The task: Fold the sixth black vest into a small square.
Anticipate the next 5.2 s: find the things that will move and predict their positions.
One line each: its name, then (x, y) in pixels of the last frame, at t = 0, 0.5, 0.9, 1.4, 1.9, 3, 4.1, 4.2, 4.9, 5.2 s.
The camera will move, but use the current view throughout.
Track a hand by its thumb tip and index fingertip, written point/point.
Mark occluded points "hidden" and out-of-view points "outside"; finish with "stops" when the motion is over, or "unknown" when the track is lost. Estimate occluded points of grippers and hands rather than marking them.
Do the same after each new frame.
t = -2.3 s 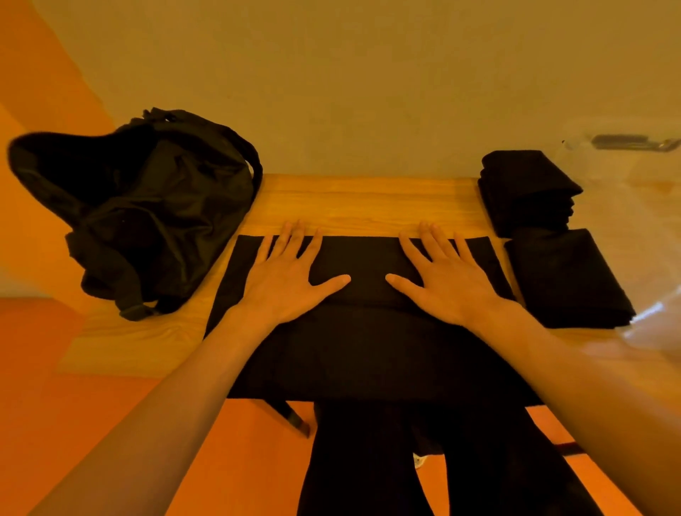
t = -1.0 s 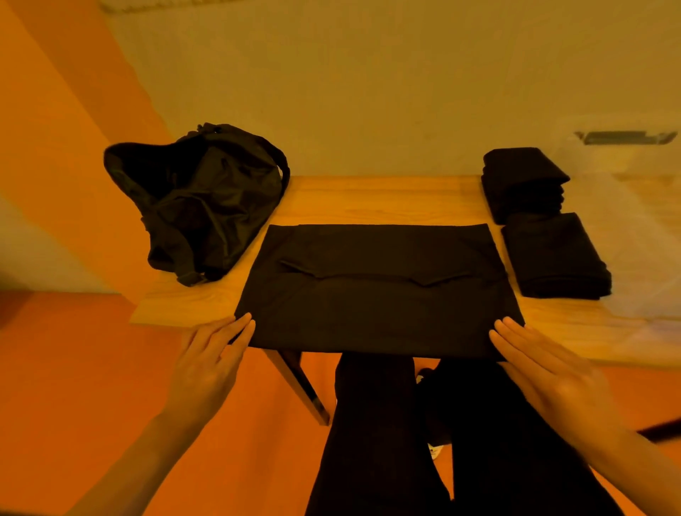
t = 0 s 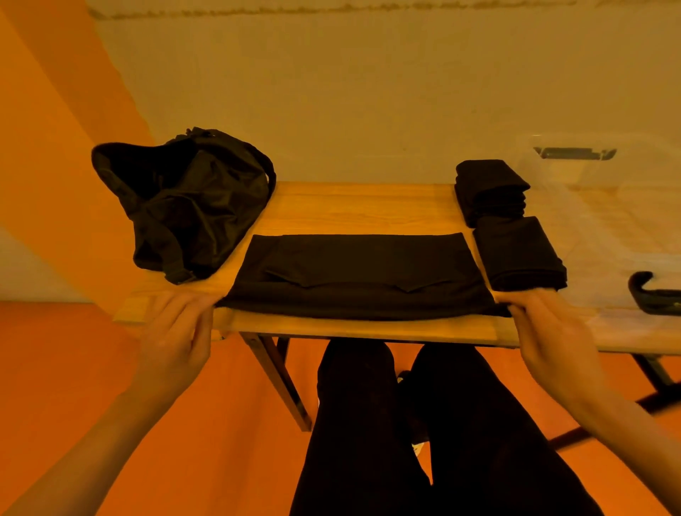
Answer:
black vest: (360, 279) (357, 259) (356, 261) (359, 261) (355, 264) (362, 266) (360, 264) (359, 262) (355, 269) (352, 270)
left hand: (210, 305)/(216, 296) (235, 228)/(235, 225) (246, 230)/(240, 227) (332, 254)/(318, 235) (308, 255)/(286, 234) (257, 233)/(255, 231) (292, 259)/(278, 234) (301, 249)/(284, 225) (307, 254)/(283, 227) (340, 234)/(332, 225)
right hand: (513, 318)/(502, 302) (474, 225)/(476, 221) (459, 228)/(464, 225) (383, 257)/(381, 232) (375, 259)/(385, 231) (366, 249)/(378, 225) (368, 232)/(385, 209) (367, 237)/(381, 211) (406, 255)/(416, 230) (458, 241)/(456, 238)

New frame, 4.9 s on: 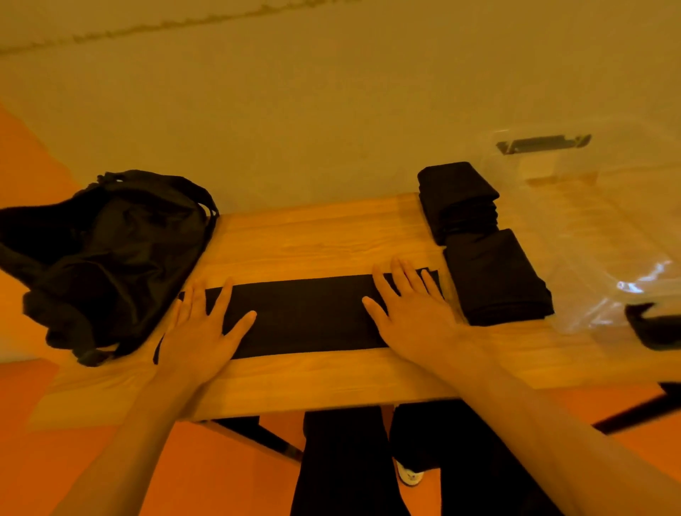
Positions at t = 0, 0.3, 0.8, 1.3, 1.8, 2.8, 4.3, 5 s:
black vest: (314, 315) (310, 316) (312, 317) (305, 315) (314, 314) (318, 310) (355, 289) (369, 292)
left hand: (252, 310)/(226, 275) (287, 282)/(280, 267) (383, 274)/(383, 272) (364, 262)/(360, 251) (253, 298)/(228, 268) (263, 284)/(239, 262) (374, 238)/(363, 205) (392, 226)/(381, 194)
right hand: (367, 295)/(377, 260) (426, 268)/(424, 263) (425, 257)/(425, 255) (416, 254)/(417, 247) (362, 295)/(370, 257) (358, 315)/(360, 259) (332, 357)/(331, 303) (342, 354)/(333, 305)

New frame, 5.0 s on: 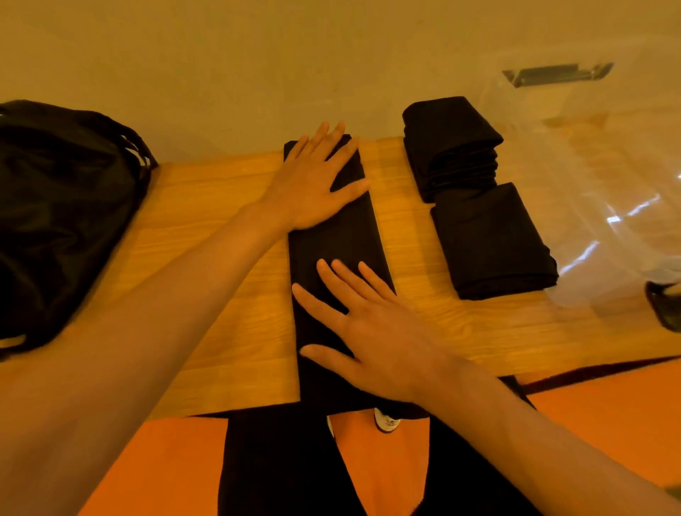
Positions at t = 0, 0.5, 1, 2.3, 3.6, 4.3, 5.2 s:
black vest: (340, 261) (335, 274) (340, 282) (325, 255) (320, 246) (323, 249) (341, 265)
left hand: (368, 178)/(355, 136) (309, 412)/(323, 370) (293, 395)/(317, 371) (282, 250)/(286, 263) (294, 248)/(275, 231) (324, 287)/(304, 237) (288, 164)/(290, 163)
right hand: (307, 341)/(295, 280) (399, 396)/(376, 361) (412, 398)/(387, 371) (366, 236)/(366, 242) (345, 252)/(363, 229) (338, 277)/(347, 231) (349, 151)/(352, 162)

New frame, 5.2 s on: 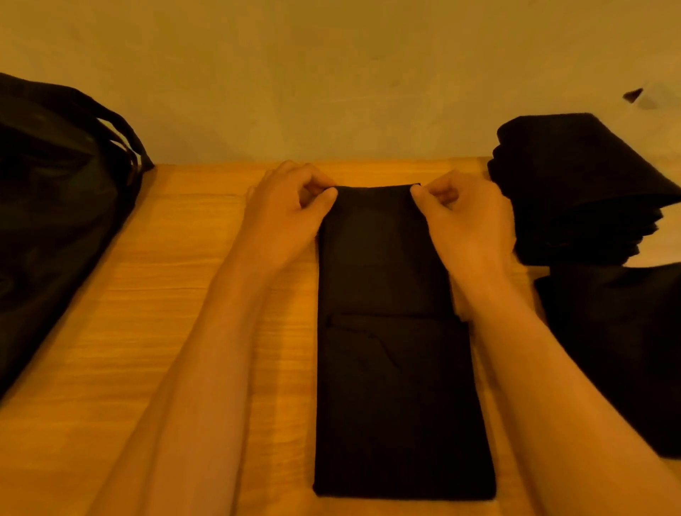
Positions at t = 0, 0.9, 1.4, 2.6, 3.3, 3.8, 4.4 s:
black vest: (394, 335) (392, 334) (391, 336) (394, 335) (394, 332) (398, 365) (404, 383)
left hand: (332, 188)/(336, 186) (342, 185)/(338, 187) (332, 174)/(322, 195) (359, 196)/(353, 170) (356, 208)/(340, 167) (335, 315)/(358, 280) (344, 413)/(332, 444)
right hand: (420, 179)/(421, 193) (430, 178)/(441, 198) (430, 170)/(436, 195) (422, 180)/(437, 181) (433, 201)/(441, 187) (458, 318)/(432, 298) (463, 408)/(469, 416)

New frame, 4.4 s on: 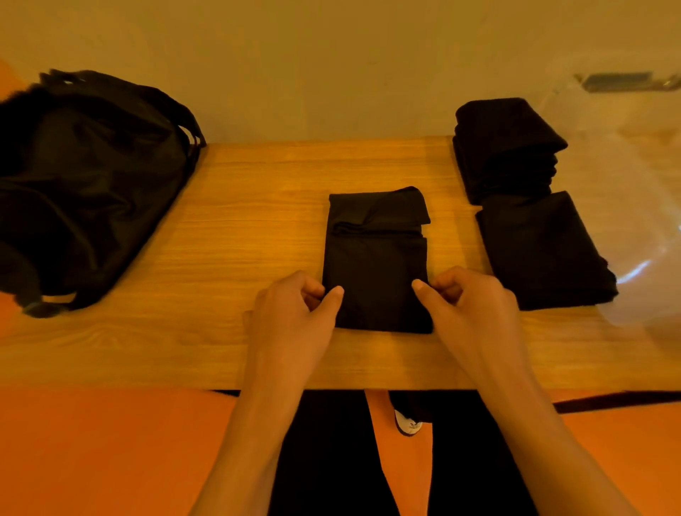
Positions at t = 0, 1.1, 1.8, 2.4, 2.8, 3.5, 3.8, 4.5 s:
black vest: (378, 262) (377, 278) stops
left hand: (339, 282)/(331, 295) (331, 307)/(328, 324) (330, 323)/(324, 335) (375, 332)/(371, 274) (339, 260)/(340, 226) (327, 250)/(361, 233) (345, 238)/(348, 234) (338, 243)/(343, 235)
right hand: (416, 278)/(422, 287) (414, 312)/(420, 331) (412, 328)/(422, 344) (400, 321)/(400, 268) (418, 262)/(419, 221) (402, 241)/(406, 218) (403, 229)/(405, 220) (415, 243)/(415, 232)

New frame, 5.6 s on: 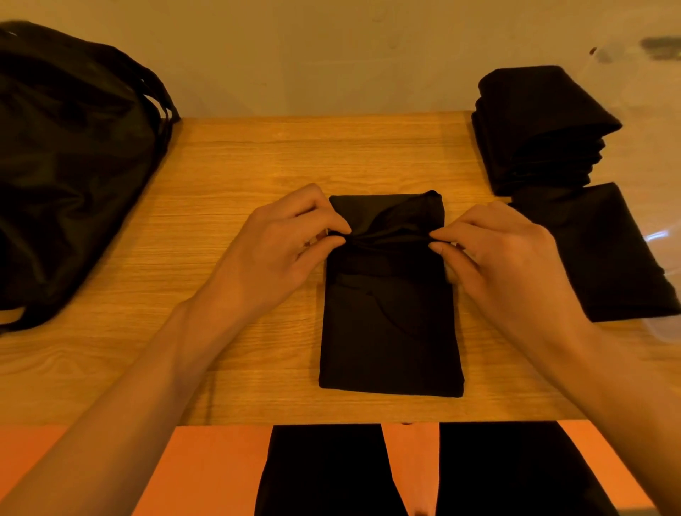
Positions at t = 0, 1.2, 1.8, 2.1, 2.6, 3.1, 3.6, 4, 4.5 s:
black vest: (389, 294) (391, 299) (390, 298) (391, 296) (386, 300) (388, 307) (392, 308) (404, 339) (396, 280)
left hand: (337, 239)/(346, 228) (376, 238)/(375, 188) (344, 207)/(339, 170) (346, 270)/(340, 216) (345, 344)/(320, 266) (345, 393)/(350, 346) (337, 385)/(342, 356) (351, 396)/(373, 360) (332, 237)/(340, 219)
right hand: (440, 244)/(432, 235) (426, 231)/(443, 194) (414, 223)/(422, 178) (378, 268)/(378, 210) (343, 298)/(346, 234) (439, 401)/(427, 345) (450, 402)/(439, 368) (478, 395)/(463, 369) (451, 225)/(444, 202)

